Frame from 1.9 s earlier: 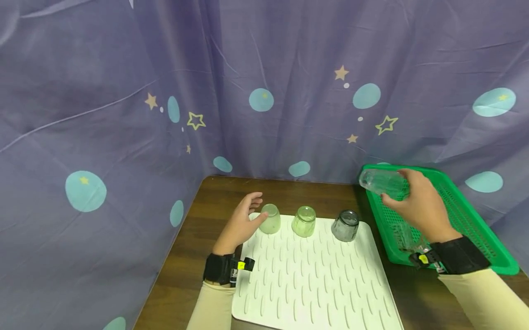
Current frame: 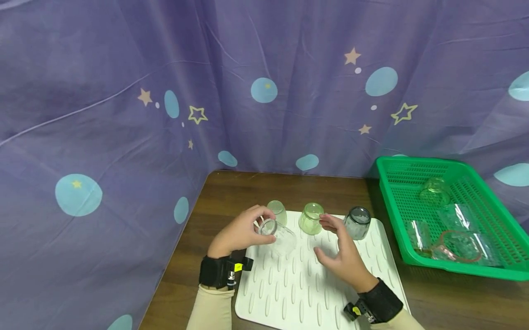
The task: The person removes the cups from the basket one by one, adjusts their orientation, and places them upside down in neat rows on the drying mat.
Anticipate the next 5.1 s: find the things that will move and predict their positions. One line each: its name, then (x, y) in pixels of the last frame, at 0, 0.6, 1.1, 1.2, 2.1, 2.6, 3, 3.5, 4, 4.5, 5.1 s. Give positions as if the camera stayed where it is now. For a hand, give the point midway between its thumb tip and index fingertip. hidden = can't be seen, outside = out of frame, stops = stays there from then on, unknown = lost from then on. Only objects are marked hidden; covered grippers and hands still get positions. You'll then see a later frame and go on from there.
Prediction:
clear drinking glass: (277, 235) (268, 244) stops
amber drinking glass: (420, 237) (420, 237) (420, 237) (420, 237) (420, 237) (416, 236) (419, 224) (417, 218) stops
left hand: (280, 231) (278, 241) (277, 221) (270, 209) (242, 188) (243, 189) (243, 188) (249, 190) (251, 190) (252, 191) (256, 192)
right hand: (324, 234) (327, 235) (340, 226) (353, 213) (421, 237) (418, 233) (423, 218) (421, 215) (422, 212) stops

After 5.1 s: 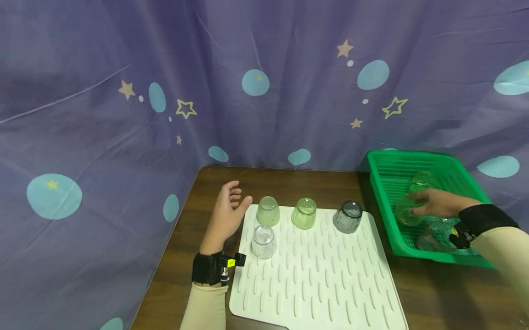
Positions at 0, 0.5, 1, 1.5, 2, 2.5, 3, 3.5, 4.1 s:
amber drinking glass: (408, 211) (420, 193) (360, 188) (310, 219) (291, 234) (285, 236) (293, 248) (304, 249) (304, 251)
left hand: (249, 189) (258, 193) (264, 196) (282, 213) (291, 233) (288, 238) (280, 224) (260, 201) (260, 200)
right hand: (414, 205) (426, 189) (380, 184) (329, 208) (303, 222) (303, 228) (305, 237) (311, 241) (310, 244)

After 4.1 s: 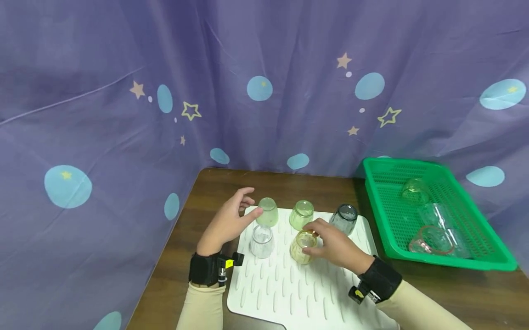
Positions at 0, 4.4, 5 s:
green ribbed drinking glass: (414, 191) hidden (401, 199)
left hand: (261, 199) (262, 200) (275, 195)

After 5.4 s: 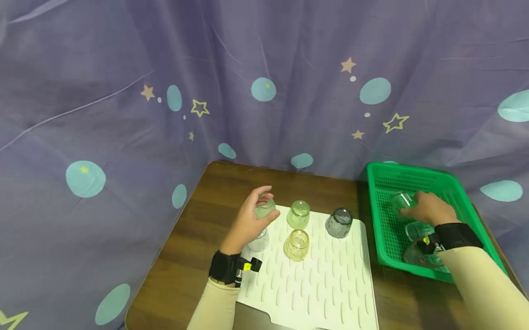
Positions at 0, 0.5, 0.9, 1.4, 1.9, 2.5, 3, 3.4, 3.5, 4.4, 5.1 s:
green ribbed drinking glass: (402, 204) (388, 197) (370, 205) (342, 222) (324, 232) (315, 239) (319, 243) (339, 249) (343, 250) (341, 254) (341, 254)
left hand: (280, 200) (293, 206) (302, 209) (314, 220) (318, 232) (314, 242) (310, 239) (285, 208) (272, 194) (252, 185) (258, 190)
right hand: (415, 206) (402, 201) (382, 211) (351, 225) (332, 234) (334, 236) (339, 239) (348, 246) (350, 249) (363, 238) (448, 250)

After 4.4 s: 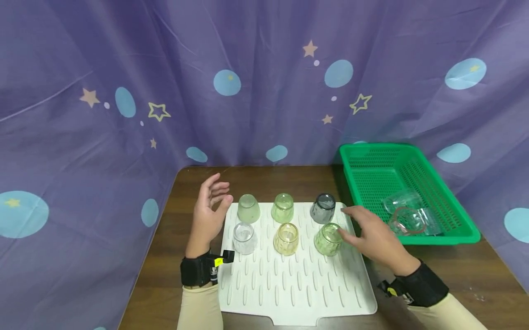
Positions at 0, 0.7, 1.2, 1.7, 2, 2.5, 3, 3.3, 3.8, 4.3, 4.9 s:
pink drinking glass: (407, 223) (407, 225) (404, 228) (403, 227) (402, 225) (401, 225) (399, 225) (397, 224) (398, 203) (362, 218) (331, 255)
left hand: (229, 186) (236, 190) (236, 191) (243, 193) (245, 194) (248, 195) (246, 194) (247, 192) (260, 199) (283, 218) (304, 239)
right hand: (348, 221) (424, 218) (408, 218) (405, 217) (406, 215) (407, 215) (406, 215) (406, 213) (415, 200) (385, 219) (347, 245)

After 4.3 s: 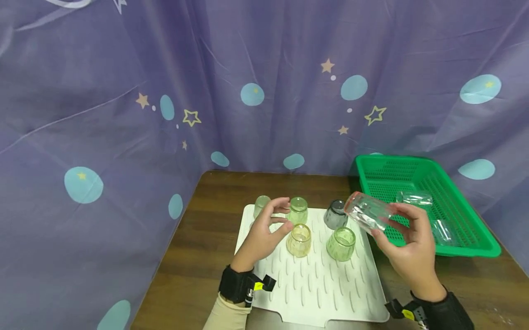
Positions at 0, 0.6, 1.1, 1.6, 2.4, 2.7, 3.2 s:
pink drinking glass: (368, 212) (335, 240) (324, 247) (284, 259) (253, 265) stops
left hand: (295, 212) (314, 231) (314, 243) (280, 256) (263, 265) (260, 266) (251, 240)
right hand: (393, 219) (355, 240) (344, 246) (367, 234) (424, 218) (429, 214) (422, 209)

